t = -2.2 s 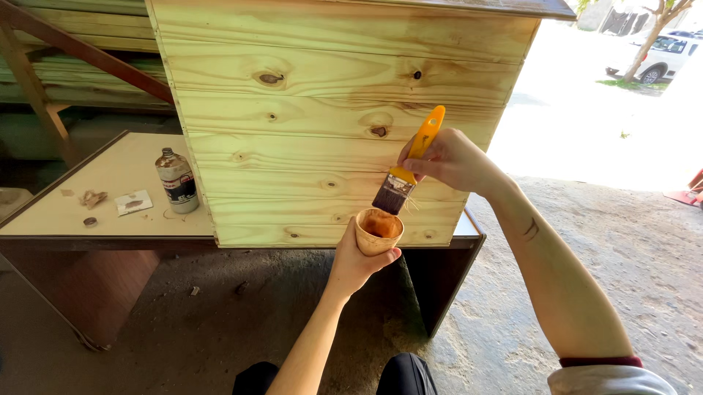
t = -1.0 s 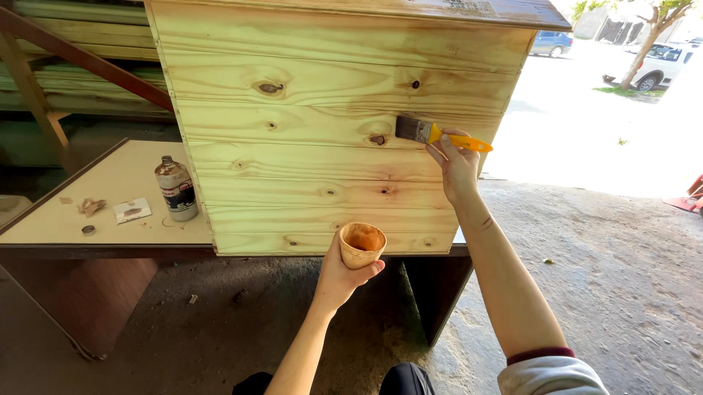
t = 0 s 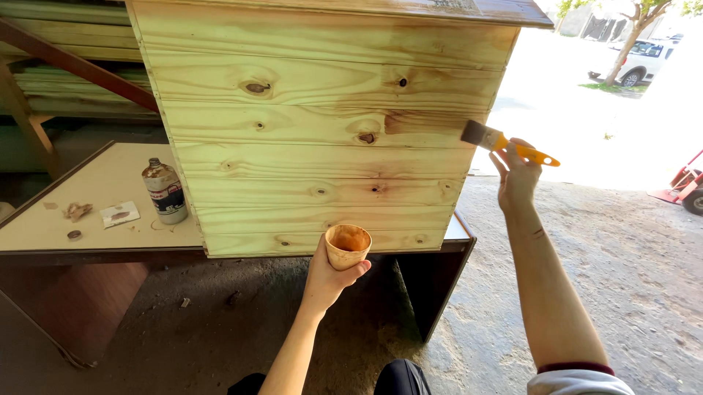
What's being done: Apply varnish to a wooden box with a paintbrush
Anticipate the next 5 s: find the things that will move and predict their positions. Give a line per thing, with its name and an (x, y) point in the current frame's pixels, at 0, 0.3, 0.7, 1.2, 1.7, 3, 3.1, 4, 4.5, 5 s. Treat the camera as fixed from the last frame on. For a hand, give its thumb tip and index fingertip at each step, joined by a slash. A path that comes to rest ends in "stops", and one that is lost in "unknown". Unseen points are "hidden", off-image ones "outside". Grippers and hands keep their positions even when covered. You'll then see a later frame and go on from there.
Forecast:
paintbrush with yellow handle: (505, 145) (432, 135) (392, 134) (470, 139) (516, 150) (351, 145) (342, 145) (478, 142) (506, 141) (443, 143)
small cup of varnish: (347, 246) (349, 246) (346, 247) (348, 249) (345, 252) (339, 262) (339, 262) (344, 246) (347, 231) (352, 233)
left hand: (376, 264)/(354, 243) (378, 265)/(355, 243) (376, 266)/(352, 244) (378, 270)/(354, 246) (378, 273)/(354, 247) (359, 278)/(343, 254) (359, 279)/(342, 254) (369, 265)/(347, 237) (376, 252)/(348, 223) (379, 255)/(352, 222)
right hand: (510, 142)/(516, 138) (436, 133)/(442, 129) (392, 133)/(392, 125) (474, 140)/(476, 134) (515, 148)/(519, 144) (344, 148)/(338, 148) (337, 150)/(331, 149) (475, 142)/(473, 141) (502, 137)/(498, 138) (434, 144)/(433, 139)

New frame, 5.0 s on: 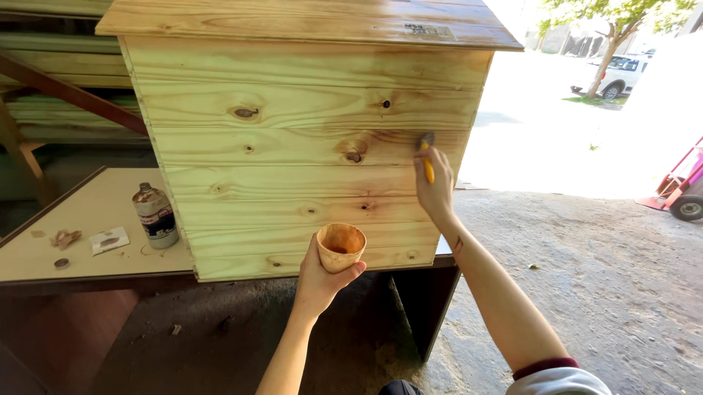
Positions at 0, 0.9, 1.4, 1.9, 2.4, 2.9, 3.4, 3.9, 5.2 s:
paintbrush with yellow handle: (426, 157) (389, 157) (469, 156) (492, 160) (409, 169) (346, 172) (422, 177) (475, 180) (408, 171)
small cup of varnish: (341, 247) (340, 254) (343, 257) (340, 258) (336, 261) (334, 263) (334, 266) (330, 267) (335, 269)
left hand: (368, 267)/(341, 236) (366, 272)/(345, 248) (367, 275)/(345, 249) (364, 276)/(344, 249) (360, 279)/(340, 252) (359, 280)/(337, 252) (357, 283)/(336, 252) (354, 285)/(333, 253) (359, 287)/(338, 256)
right hand: (418, 158)/(417, 154) (386, 162)/(382, 158) (465, 158)/(462, 156) (488, 156)/(483, 158) (403, 171)/(400, 167) (341, 178)/(341, 180) (419, 183)/(417, 179) (470, 181)/(467, 183) (405, 177)/(402, 174)

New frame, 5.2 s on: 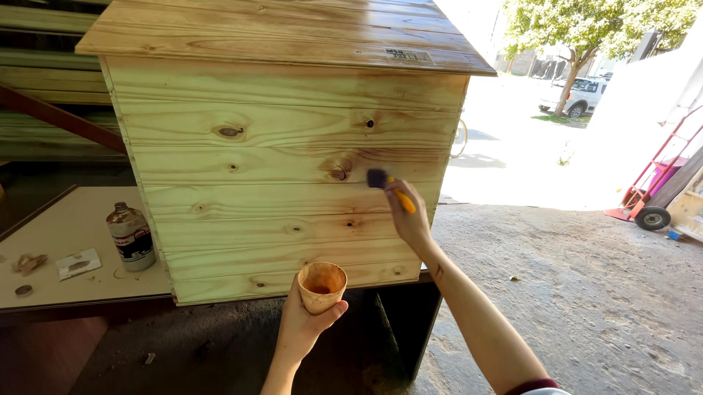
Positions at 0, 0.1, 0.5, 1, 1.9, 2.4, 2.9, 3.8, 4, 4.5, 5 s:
paintbrush with yellow handle: (392, 188) (410, 186) (454, 190) (434, 182) (356, 192) (427, 197) (433, 199) (384, 210) (368, 232) (345, 250) (351, 245)
small cup of varnish: (322, 286) (320, 286) (317, 285) (319, 286) (317, 290) (316, 291) (327, 275) (345, 274) (343, 278) (344, 284) (345, 285)
left hand: (346, 304)/(324, 273) (344, 303)/(322, 271) (341, 302)/(321, 271) (343, 305)/(323, 275) (342, 307)/(322, 278) (340, 308)/(320, 280) (351, 292)/(330, 264) (371, 297)/(345, 267) (375, 299)/(347, 267) (376, 305)/(348, 266) (370, 306)/(343, 276)
right hand: (389, 193)/(386, 190) (407, 189)/(404, 189) (453, 189)/(449, 191) (428, 182)/(426, 184) (353, 199)/(352, 201) (424, 200)/(422, 199) (426, 201)/(423, 199) (383, 205)/(378, 201) (364, 233)/(358, 230) (335, 266)/(340, 265) (341, 253)/(348, 257)

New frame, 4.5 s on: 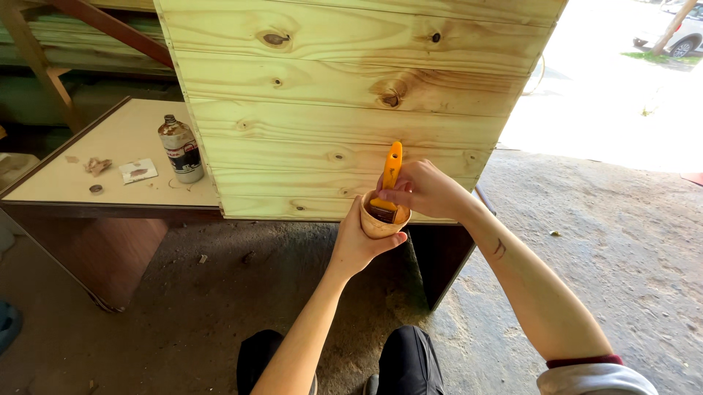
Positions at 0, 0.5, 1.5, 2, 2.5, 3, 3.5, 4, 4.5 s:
paintbrush with yellow handle: (389, 182) (395, 177) (434, 142) (461, 130) (457, 124) (484, 126) (527, 140) (403, 127) (481, 127)
small cup of varnish: (383, 216) (383, 217) (373, 212) (371, 215) (370, 216) (367, 220) (363, 223) (362, 225) (356, 226)
left hand: (414, 241)/(388, 198) (407, 241)/(382, 209) (397, 232)/(370, 202) (394, 236)/(369, 202) (393, 238)/(367, 208) (391, 241)/(365, 211) (388, 245)/(363, 215) (385, 248)/(360, 218) (381, 248)/(356, 218)
right hand: (377, 197)/(381, 197) (384, 185)/(391, 190) (432, 138)/(429, 131) (469, 126)/(471, 121) (462, 124)/(458, 117) (488, 128)/(489, 121) (528, 137)/(529, 133) (405, 128)/(401, 122) (483, 129)/(483, 121)

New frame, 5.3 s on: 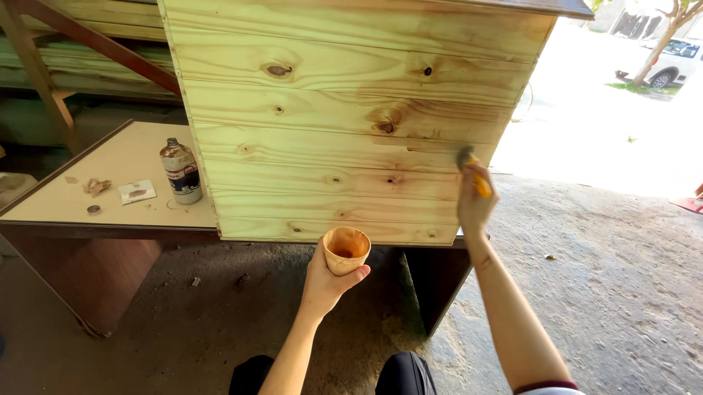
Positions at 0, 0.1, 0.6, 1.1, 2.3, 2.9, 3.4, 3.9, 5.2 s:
paintbrush with yellow handle: (473, 170) (450, 170) (353, 168) (397, 169) (471, 184) (413, 168) (360, 165) (392, 163) (482, 173)
small cup of varnish: (346, 250) (347, 251) (341, 263) (344, 262) (348, 261) (342, 262) (334, 262) (335, 264) (349, 239)
left hand: (372, 270)/(346, 240) (373, 271)/(346, 240) (365, 280)/(344, 253) (367, 280)/(346, 247) (371, 280)/(351, 249) (365, 280)/(346, 250) (358, 280)/(336, 251) (358, 282)/(337, 253) (375, 261)/(350, 226)
right hand: (471, 168)/(467, 163) (446, 168)/(440, 164) (348, 173)/(344, 171) (396, 174)/(393, 173) (466, 187)/(462, 183) (406, 170)/(403, 168) (357, 171)/(352, 167) (391, 167)/(387, 167) (476, 172)/(473, 168)

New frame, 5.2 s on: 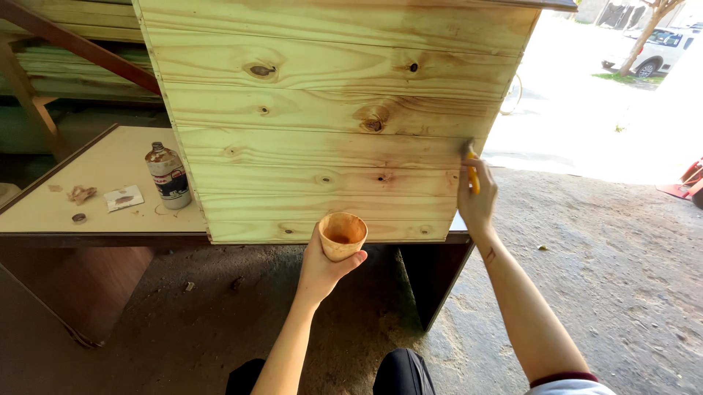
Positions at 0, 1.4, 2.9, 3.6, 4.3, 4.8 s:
paintbrush with yellow handle: (471, 166) (435, 179) (361, 186) (457, 178) (481, 161) (403, 153)
small cup of varnish: (342, 236) (340, 245) (336, 250) (339, 253) stops
left hand: (368, 257)/(342, 223) (369, 267)/(343, 238) (364, 272)/(338, 242) (365, 275)/(340, 246) stops
right hand: (466, 165)/(462, 162) (434, 184)/(430, 180) (358, 191)/(352, 191) (456, 182)/(451, 180) (479, 161)/(475, 157) (395, 156)/(392, 154)

